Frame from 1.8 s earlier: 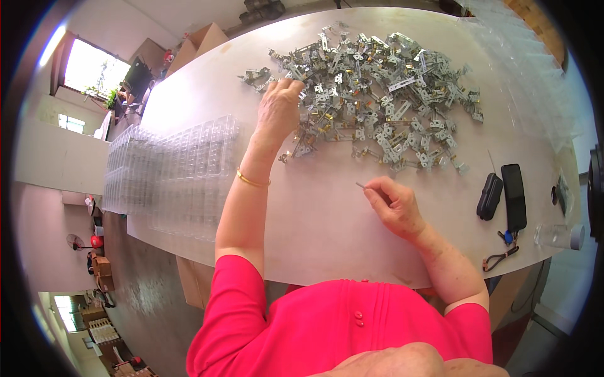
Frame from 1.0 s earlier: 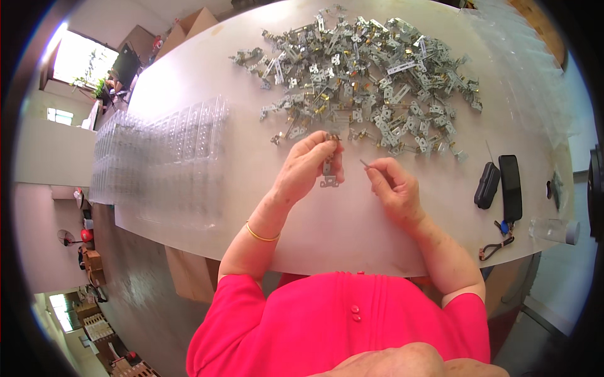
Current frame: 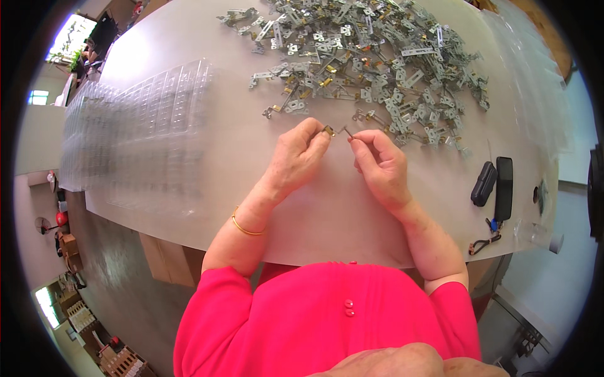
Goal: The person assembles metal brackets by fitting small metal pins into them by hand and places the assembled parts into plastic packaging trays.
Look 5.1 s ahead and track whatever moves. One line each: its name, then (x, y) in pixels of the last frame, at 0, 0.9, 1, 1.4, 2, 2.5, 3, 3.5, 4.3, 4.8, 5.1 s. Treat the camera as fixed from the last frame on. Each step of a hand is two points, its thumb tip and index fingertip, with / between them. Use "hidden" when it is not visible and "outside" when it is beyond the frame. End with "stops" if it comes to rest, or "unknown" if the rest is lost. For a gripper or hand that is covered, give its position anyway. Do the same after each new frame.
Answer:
small metal pin: (348, 134) (350, 138) (351, 140) (376, 125) (354, 131) (352, 133) (347, 133) (360, 139) (369, 129) (353, 137) (356, 141)
bent metal bracket: (323, 135) (335, 143) (336, 144) (340, 144) (330, 133) (328, 134) (343, 147) (340, 148) (344, 134) (334, 137) (338, 140)
left hand: (325, 133)/(324, 140) (332, 144)/(327, 146) (334, 146)/(327, 146) (340, 142)/(339, 150) (329, 130)/(332, 143) (329, 133)/(328, 141) (335, 148)/(330, 151) (337, 148)/(334, 159) (334, 137)/(348, 117) (333, 136)/(342, 146) (338, 143)/(341, 150)
right hand: (353, 145)/(352, 144) (354, 145)/(353, 139) (355, 144)/(355, 140) (373, 136)/(374, 131) (358, 140)/(357, 138) (357, 140)/(357, 134) (363, 139)/(351, 141) (365, 151)/(366, 147) (373, 135)/(368, 132) (357, 149)/(355, 142) (356, 147)/(356, 142)

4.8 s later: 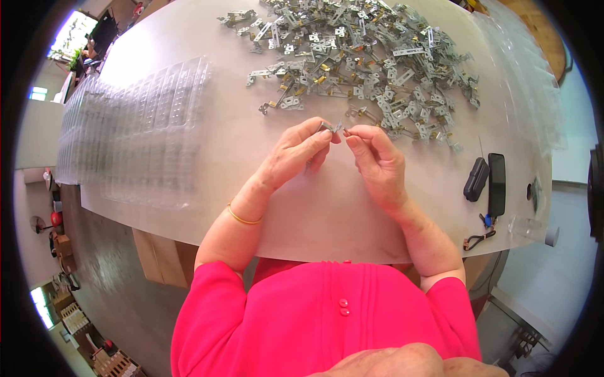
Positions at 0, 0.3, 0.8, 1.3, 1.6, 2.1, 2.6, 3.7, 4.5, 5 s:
bent metal bracket: (327, 131) (331, 135) (334, 144) (331, 134) (332, 134) (331, 136) (337, 141) (334, 141) (338, 126) (337, 135)
left hand: (327, 130)/(335, 141) (332, 137)/(334, 145) (339, 149)/(326, 151) (330, 135)/(334, 148) (333, 138)/(332, 150) (333, 141)/(329, 150) (336, 147)/(332, 153) (337, 145)/(326, 145) (337, 144)/(338, 113) (338, 150)/(340, 119)

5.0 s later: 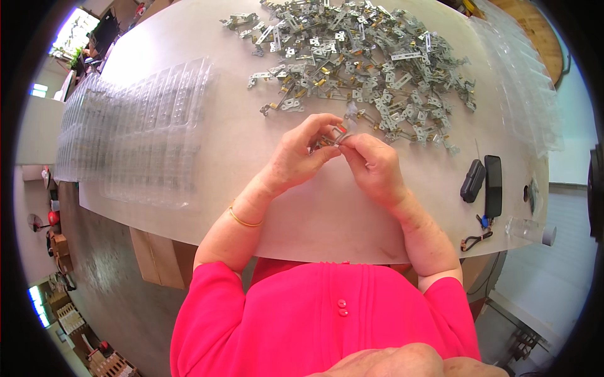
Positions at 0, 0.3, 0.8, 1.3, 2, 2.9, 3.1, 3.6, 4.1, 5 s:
small metal pin: (340, 142) (363, 124) (359, 118) (343, 133) (337, 152) (321, 158) (318, 159) (313, 158) (330, 138) (339, 131)
bent metal bracket: (335, 137) (340, 128) (338, 136) (302, 125) (107, 168) hidden hidden hidden hidden hidden
bent metal bracket: hidden hidden hidden hidden hidden hidden hidden (285, 76) (295, 99) (316, 129)
left hand: (336, 151)/(339, 121) (332, 145)/(336, 125) (339, 148)/(334, 130) (298, 134)/(290, 123) (109, 166)/(107, 168) (178, 128)/(175, 126) (269, 101)/(269, 97) (275, 85)/(286, 76) (293, 101)/(288, 99) (316, 130)/(313, 132)
right hand: (346, 144)/(349, 142) (364, 131)/(365, 127) (363, 123)/(359, 121) (350, 142)/(346, 139) (341, 157)/(340, 155) (330, 159)/(329, 156) (328, 163)/(328, 159) (323, 163)/(323, 158) (334, 149)/(332, 146) (343, 141)/(343, 137)

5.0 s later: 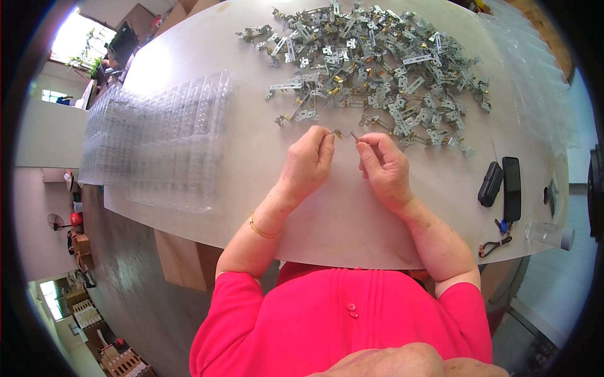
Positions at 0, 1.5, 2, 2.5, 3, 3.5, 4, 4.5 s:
small metal pin: (355, 138) (354, 139) (356, 139) (361, 147) (377, 130) (355, 146) (351, 145) (351, 150)
bent metal bracket: (332, 136) (334, 137) (347, 150) (345, 148) (350, 135) (330, 142) (335, 143) (342, 153)
left hand: (332, 137)/(330, 139) (328, 138)/(328, 139) (339, 150)/(337, 150) (338, 145)/(338, 154) (322, 138)/(341, 124) (325, 135)/(336, 148) (336, 143)/(337, 152) (345, 157)/(339, 156)
right hand: (359, 147)/(359, 143) (359, 147)/(359, 143) (366, 144)/(355, 142) (363, 155)/(364, 150) (378, 139)/(373, 135) (359, 154)/(358, 150) (356, 156)/(356, 150) (355, 157)/(355, 150)

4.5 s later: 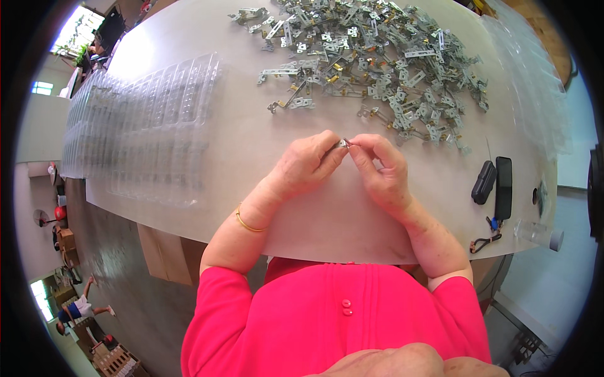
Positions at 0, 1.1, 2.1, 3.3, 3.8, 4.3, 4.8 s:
small metal pin: (348, 142) (352, 135) (348, 137) (343, 145) (344, 146) (370, 127) (372, 126)
bent metal bracket: (339, 145) (334, 135) (340, 145) (344, 133) (346, 135) (359, 151) (361, 141)
left hand: (342, 149)/(335, 147) (332, 133)/(333, 147) (341, 152)/(338, 143) (342, 155)/(344, 120) (343, 155)/(347, 122) (350, 167)/(358, 144) (352, 154)/(347, 142)
right hand: (353, 149)/(353, 142) (357, 142)/(356, 139) (357, 145)/(352, 139) (354, 150)/(353, 142) (353, 151)/(352, 147) (375, 136)/(371, 128) (377, 131)/(373, 124)

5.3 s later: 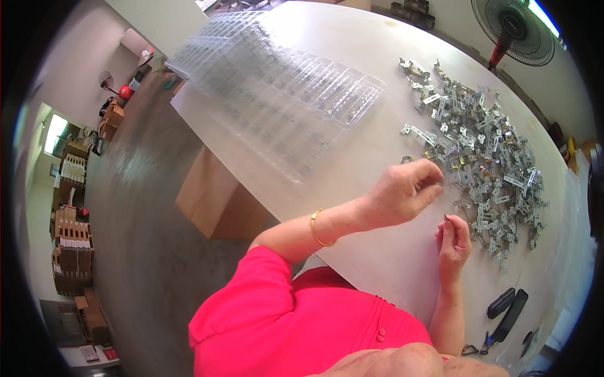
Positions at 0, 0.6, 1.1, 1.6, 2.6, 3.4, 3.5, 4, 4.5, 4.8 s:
small metal pin: (446, 218) (442, 219) (440, 223) (434, 221) (423, 215) (448, 208) (446, 209) (446, 208) (438, 214) (436, 214)
bent metal bracket: (429, 184) (263, 61) (272, 63) hidden hidden hidden hidden hidden hidden hidden
bent metal bracket: (425, 156) (425, 156) (425, 156) (425, 156) (420, 150) (425, 215) (425, 218) (435, 216) (432, 218) (429, 218)
left hand: (435, 190)/(435, 179) (266, 59)/(263, 61) (271, 66)/(266, 66) (285, 44)/(281, 42) (418, 150)/(412, 148) (424, 210)/(416, 212) (427, 214)/(419, 217) (433, 222)/(433, 209) (428, 223)/(433, 211) (427, 224)/(432, 212)
right hand: (446, 224)/(446, 218) (443, 224)/(443, 220) (442, 227)/(441, 223) (437, 227)/(436, 222) (427, 223)/(429, 217) (449, 216)/(448, 210) (448, 217)/(446, 212) (447, 217)/(445, 213) (440, 222)/(440, 216) (438, 223)/(438, 217)

